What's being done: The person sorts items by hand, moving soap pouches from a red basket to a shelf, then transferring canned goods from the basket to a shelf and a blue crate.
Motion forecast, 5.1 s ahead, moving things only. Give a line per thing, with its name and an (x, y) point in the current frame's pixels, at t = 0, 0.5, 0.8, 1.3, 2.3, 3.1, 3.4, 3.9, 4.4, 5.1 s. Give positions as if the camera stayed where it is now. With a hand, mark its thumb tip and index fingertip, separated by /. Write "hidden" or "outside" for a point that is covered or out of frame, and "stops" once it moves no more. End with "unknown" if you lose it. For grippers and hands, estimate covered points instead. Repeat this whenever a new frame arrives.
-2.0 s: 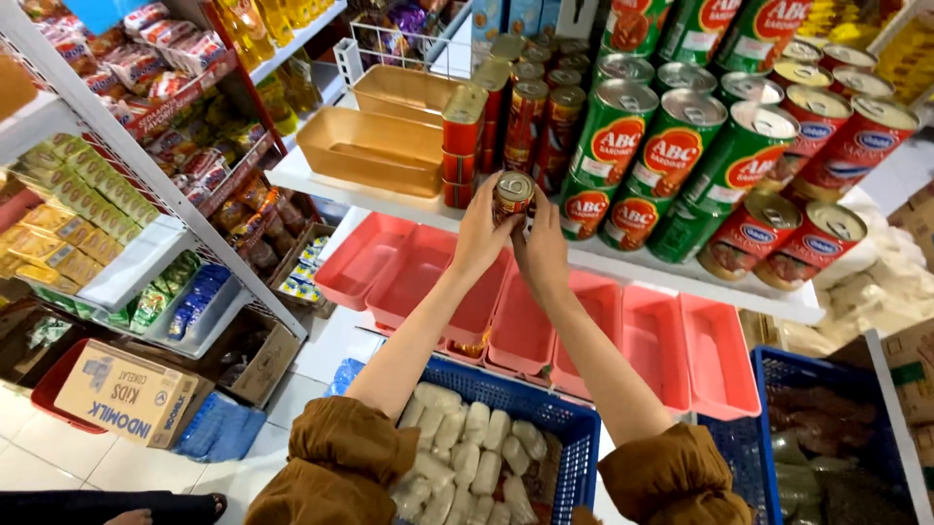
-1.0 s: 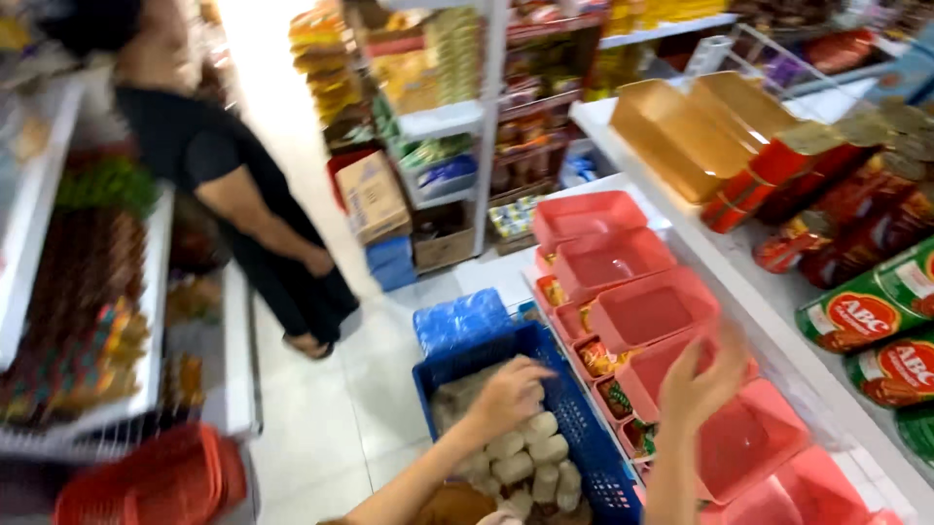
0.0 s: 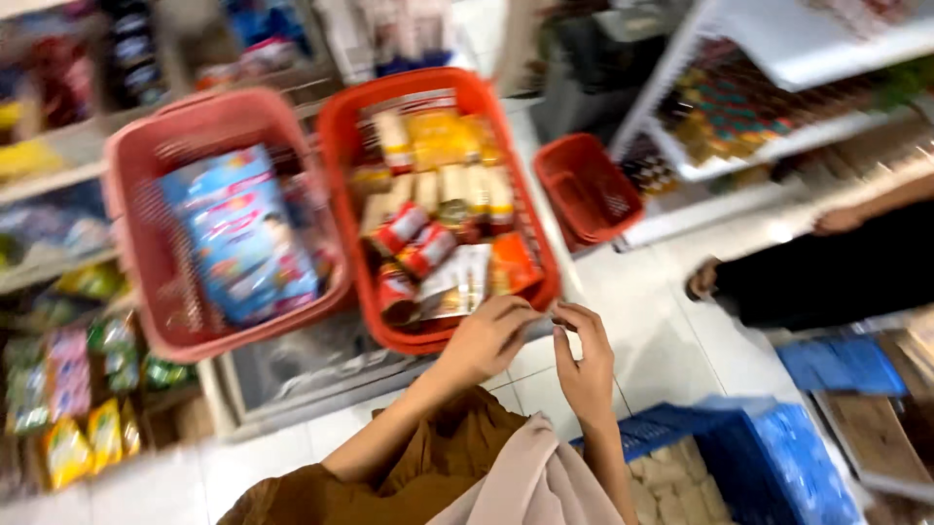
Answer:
small red sardine can: (395, 292) (350, 362) (352, 370) (462, 363) outside hidden hidden hidden hidden hidden
left hand: (520, 337)/(533, 317) (342, 363)/(346, 337) (347, 370)/(346, 342) (458, 347)/(473, 337) outside unknown
right hand: (556, 331)/(556, 311) (354, 382)/(364, 344) (352, 388)/(368, 345) (468, 398)/(498, 357) outside outside outside outside outside outside

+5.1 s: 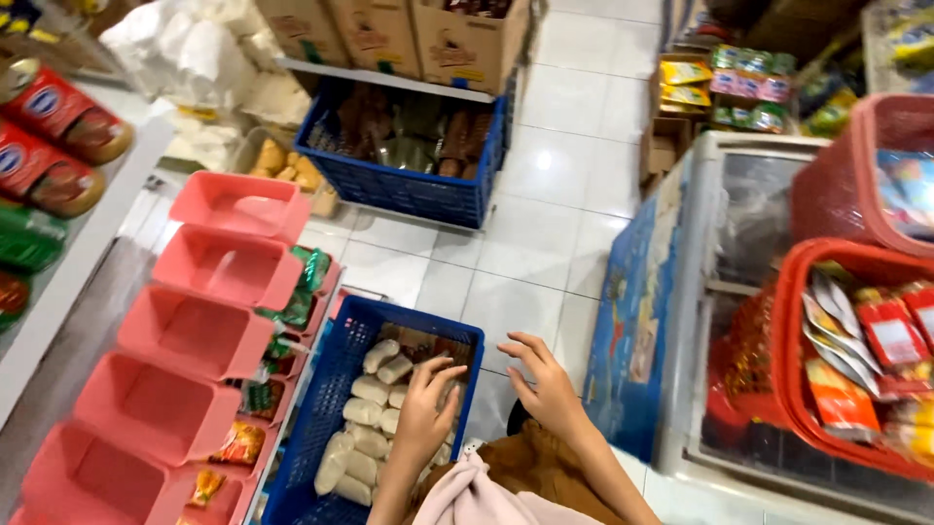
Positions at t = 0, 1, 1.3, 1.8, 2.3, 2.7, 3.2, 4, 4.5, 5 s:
small red sardine can: hidden (873, 387) (872, 387) (696, 409) (446, 382) (292, 441) outside outside outside outside
left hand: (456, 388)/(462, 367) (773, 440)/(814, 425) (781, 437)/(817, 420) (682, 374)/(711, 367) (422, 377)/(443, 358) (284, 449)/(273, 428) outside outside outside (91, 392)/(42, 404)
right hand: (512, 369)/(503, 347) (837, 389)/(892, 390) (837, 379)/(884, 387) (736, 378)/(771, 338) (484, 446)/(462, 423) (340, 493)/(299, 470) (79, 452)/outside (15, 429)/outside (52, 405)/outside (404, 336)/(389, 319)

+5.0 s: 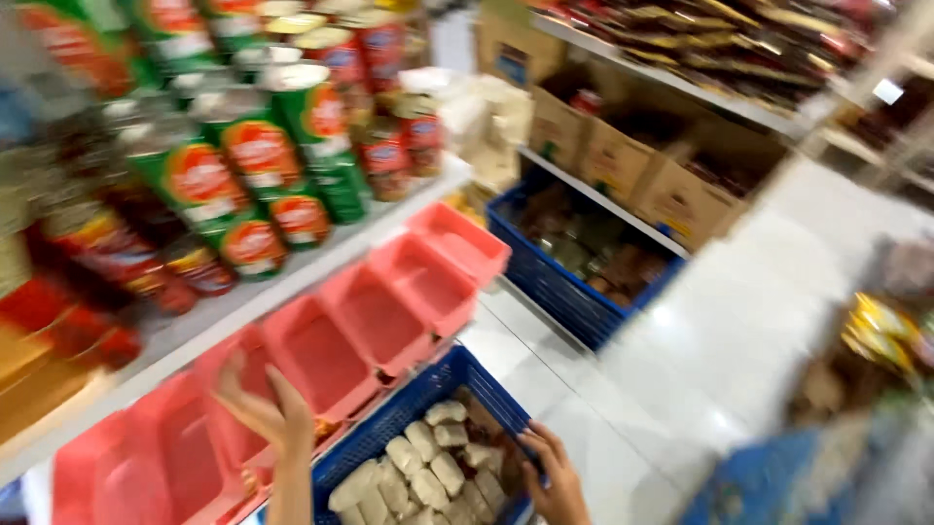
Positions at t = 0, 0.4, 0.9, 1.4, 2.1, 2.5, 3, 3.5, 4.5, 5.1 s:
small red sardine can: outside outside outside outside outside outside outside outside (248, 316) (198, 246)
left hand: (273, 365)/(241, 358) (515, 461)/(523, 441) outside outside outside outside outside (533, 506)/(531, 476) (296, 319)/(230, 305) (241, 264)/(174, 255)
right hand: (526, 459)/(522, 434) outside/(674, 508) outside outside outside outside outside outside/(535, 476) (314, 330)/(302, 306) (279, 303)/(251, 264)

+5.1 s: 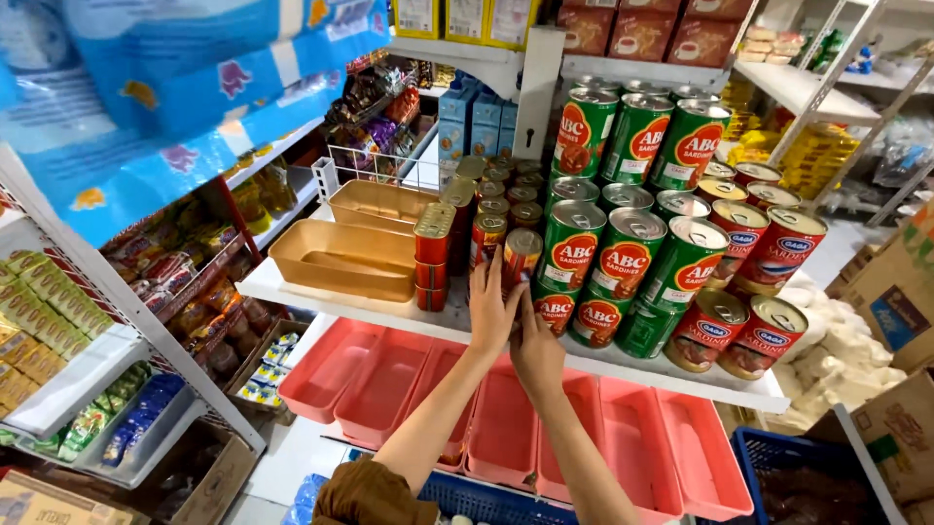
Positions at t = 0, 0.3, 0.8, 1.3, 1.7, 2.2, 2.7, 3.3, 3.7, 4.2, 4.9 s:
left hand: (523, 283)/(497, 249) (521, 277)/(509, 256) (493, 475)/(493, 447) outside outside outside unknown
right hand: (518, 325)/(528, 288) (522, 319)/(527, 287) (592, 417)/(598, 395) outside outside unknown

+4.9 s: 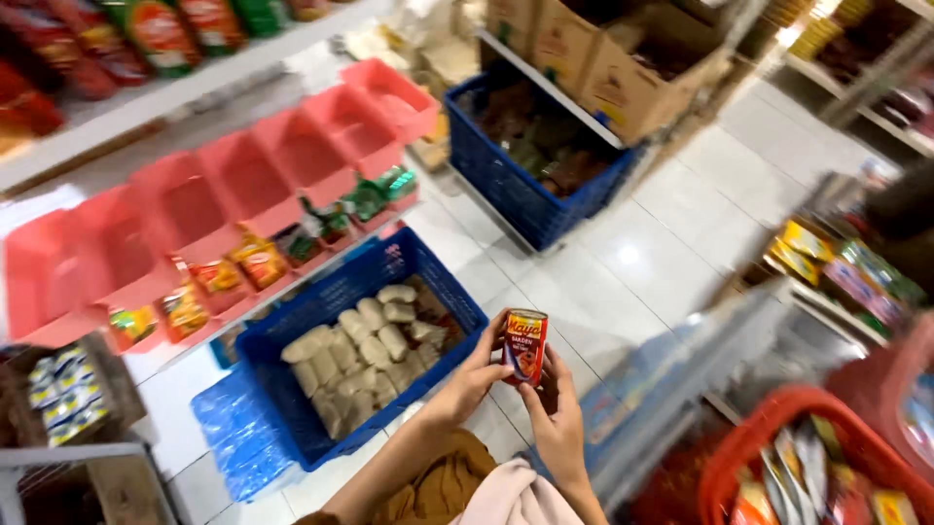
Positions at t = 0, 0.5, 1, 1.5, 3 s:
small red sardine can: (524, 346) (285, 283) (105, 99) (98, 88) hidden
left hand: (506, 371)/(505, 316) (322, 307)/(299, 270) (165, 131)/(102, 94) (146, 113)/(83, 89) (475, 339)/(489, 322)
right hand: (525, 389)/(545, 350) (331, 320)/(332, 277) (193, 171)/(163, 115) (188, 172)/(149, 116) (620, 443)/(649, 428)

